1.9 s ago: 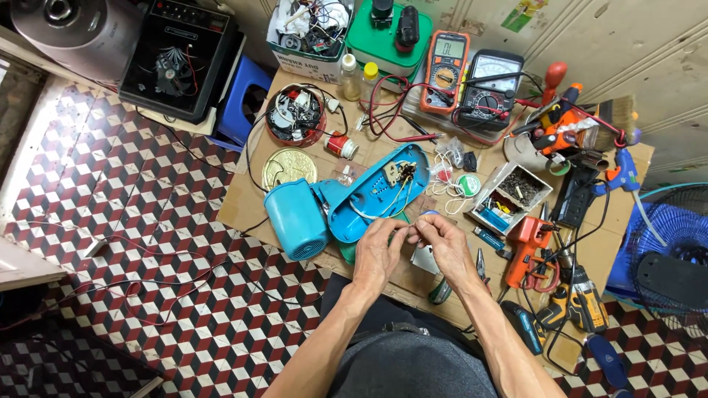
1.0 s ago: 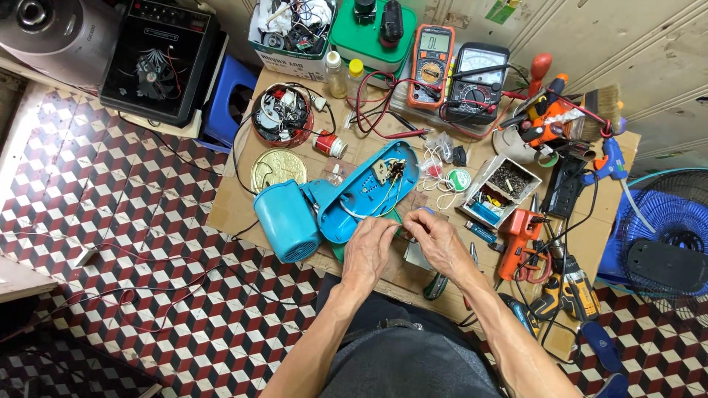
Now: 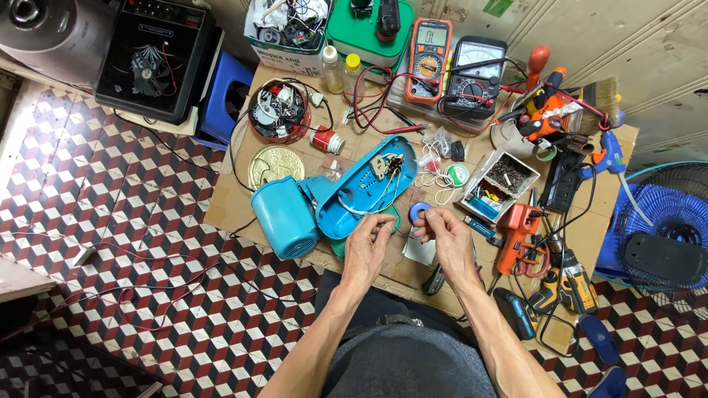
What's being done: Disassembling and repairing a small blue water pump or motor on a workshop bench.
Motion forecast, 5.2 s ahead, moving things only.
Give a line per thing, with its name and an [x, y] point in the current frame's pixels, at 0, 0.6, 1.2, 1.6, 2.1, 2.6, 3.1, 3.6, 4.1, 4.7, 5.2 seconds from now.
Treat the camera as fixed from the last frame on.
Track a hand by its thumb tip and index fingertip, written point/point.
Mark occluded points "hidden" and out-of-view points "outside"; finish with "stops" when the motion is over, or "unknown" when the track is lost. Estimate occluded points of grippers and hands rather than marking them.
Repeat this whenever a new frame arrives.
short thin black wire: [407, 230] [399, 225] [411, 245] hidden hidden hidden hidden hidden [396, 214] stops
left hand: [393, 225]/[394, 218] [394, 230]/[395, 224] [386, 221]/[388, 219] [375, 213]/[383, 211] [374, 212]/[381, 209] [376, 213]/[382, 210] [382, 214]/[388, 211] [386, 214]/[390, 210] [392, 218]/[393, 214] stops
right hand: [431, 212]/[420, 214] [404, 226]/[403, 224] [449, 217]/[444, 217] [485, 242]/[479, 243] [482, 247]/[477, 248] [483, 249]/[476, 250] [499, 251]/[486, 253] [481, 254]/[468, 260] [405, 210]/[399, 210] [402, 211]/[396, 214] [405, 212]/[399, 208]

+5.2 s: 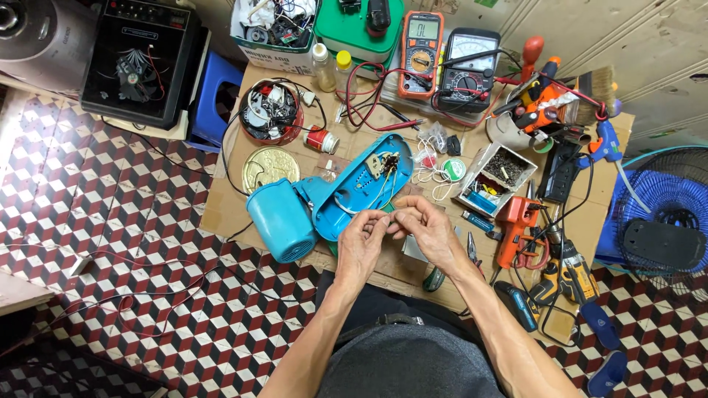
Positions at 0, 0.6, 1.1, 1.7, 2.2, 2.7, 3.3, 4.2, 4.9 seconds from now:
short thin black wire: [391, 216] [394, 219] [394, 219] [393, 225] [388, 237] [391, 230] [390, 234] [378, 254] [377, 232]
left hand: [386, 220]/[387, 217] [389, 223]/[388, 218] [391, 225]/[387, 222] [389, 235]/[385, 226] [368, 227]/[372, 223] [375, 230]/[368, 218] [367, 232]/[367, 219] [370, 223]/[369, 225] [372, 229]/[377, 218]
right hand: [402, 212]/[395, 208] [398, 216]/[396, 217] [399, 216]/[395, 220] [400, 223]/[396, 226] [399, 240]/[396, 239] [407, 235]/[412, 224] [410, 249]/[405, 246] [390, 266]/[386, 266] [398, 251]/[392, 251]

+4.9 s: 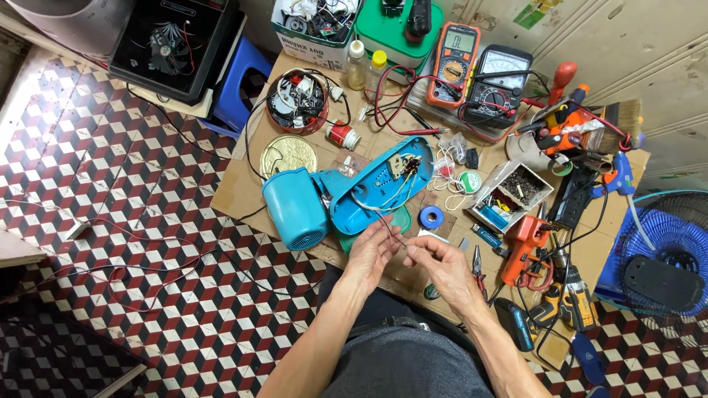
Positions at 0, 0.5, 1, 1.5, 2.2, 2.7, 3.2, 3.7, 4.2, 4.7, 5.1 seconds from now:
short thin black wire: [391, 230] [396, 216] [401, 208] [402, 210] [402, 217] [400, 218] [400, 217] [400, 217] [401, 216] [400, 216] [407, 218]
left hand: [386, 227]/[391, 217] [380, 229]/[381, 220] [365, 224]/[370, 222] [363, 223]/[367, 219] [382, 206]/[384, 199] [377, 203]/[378, 193] [377, 199]/[380, 191] [376, 200]/[379, 193] [368, 201]/[371, 196] [358, 216]/[359, 207] [256, 235]/[268, 237]
right hand: [412, 250]/[404, 250] [425, 224]/[418, 224] [441, 214]/[434, 213] [443, 213]/[436, 214] [437, 230]/[428, 229] [437, 233]/[430, 229] [439, 230]/[432, 224] [443, 226]/[435, 223] [445, 226]/[438, 222] [442, 231]/[436, 226] [444, 238]/[451, 224]

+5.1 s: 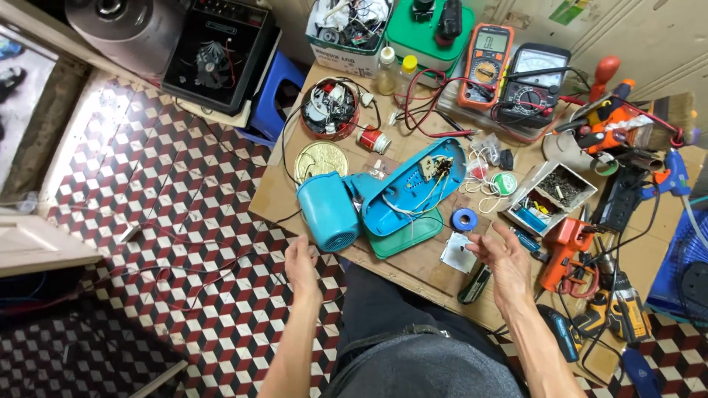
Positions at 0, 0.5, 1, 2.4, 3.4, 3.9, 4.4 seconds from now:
blue fan motor with open base: [371, 197] [394, 197] [416, 207] [416, 207] [416, 207] [399, 197] [368, 174]
yellow and black cordless drill: [614, 312] [614, 312] [614, 312] [597, 297] outside [576, 357] [504, 372]
left hand: [300, 239]/[310, 241] [339, 222]/[352, 227] [370, 242]/[377, 258] [417, 312]/[412, 310] [373, 296]/[372, 288] [331, 204]/[342, 209] [319, 179]/[339, 188]
right hand: [486, 237]/[492, 224] [526, 292]/[508, 287] [618, 372]/[632, 373] [667, 312]/[646, 324] [684, 390]/outside [553, 373]/[564, 348] [448, 355]/[453, 339]

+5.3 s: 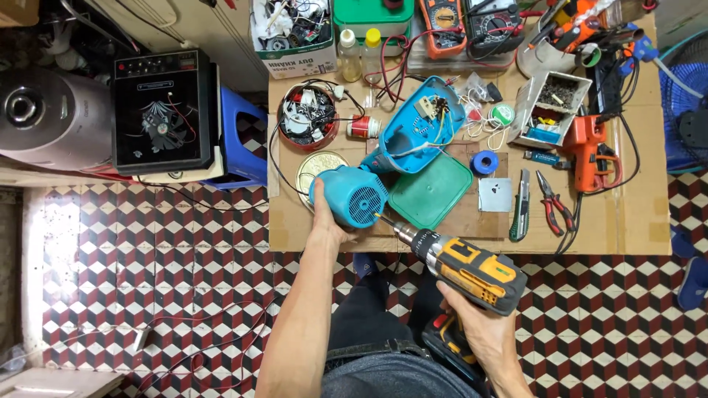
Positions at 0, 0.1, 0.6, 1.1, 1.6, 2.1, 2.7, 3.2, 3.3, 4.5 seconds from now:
blue fan motor with open base: [383, 158] [385, 157] [391, 155] [377, 157] [372, 156] [378, 159] [401, 152] [412, 144] [412, 145] [387, 170]
yellow and black cordless drill: [469, 273] [468, 274] [453, 248] [442, 221] [435, 210] [434, 194] [447, 186] [454, 185] [449, 187] [429, 182]
left hand: [315, 179]/[345, 196] [315, 177]/[344, 198] [312, 177]/[343, 199] [314, 177]/[337, 203] [312, 177]/[338, 201] [327, 186]/[348, 192] [319, 177]/[344, 189] [318, 180]/[348, 193] [319, 181]/[348, 195] [326, 187]/[347, 192]
right hand: [444, 289]/[449, 278] [442, 286]/[447, 274] [429, 264]/[434, 244] [421, 243]/[425, 223] [418, 233]/[424, 222] [428, 218]/[427, 199] [444, 211]/[439, 191] [452, 208]/[445, 189] [450, 209]/[444, 192] [433, 209]/[427, 185]

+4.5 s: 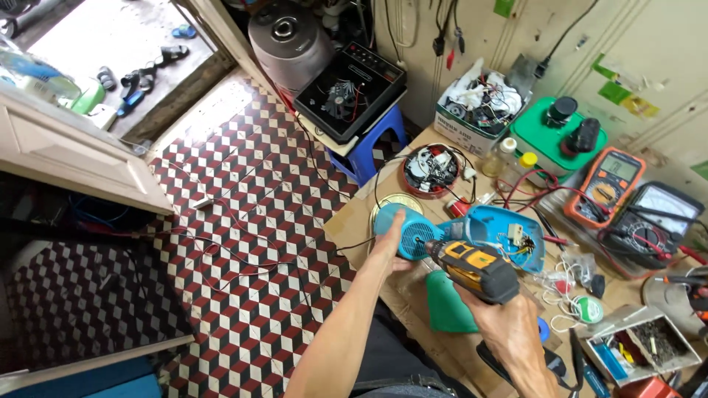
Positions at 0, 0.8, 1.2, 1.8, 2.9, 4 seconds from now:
yellow and black cordless drill: [476, 270] [489, 263] [486, 263] [473, 262] [478, 259] [472, 251]
left hand: [401, 209]/[409, 229] [420, 234]/[393, 213] [419, 232]/[392, 211] [410, 232]/[387, 212] stops
right hand: [459, 289]/[472, 271] [467, 282]/[476, 272] [461, 280]/[467, 280] [453, 281]/[459, 280] [451, 279]/[457, 272] [448, 272]/[452, 261]

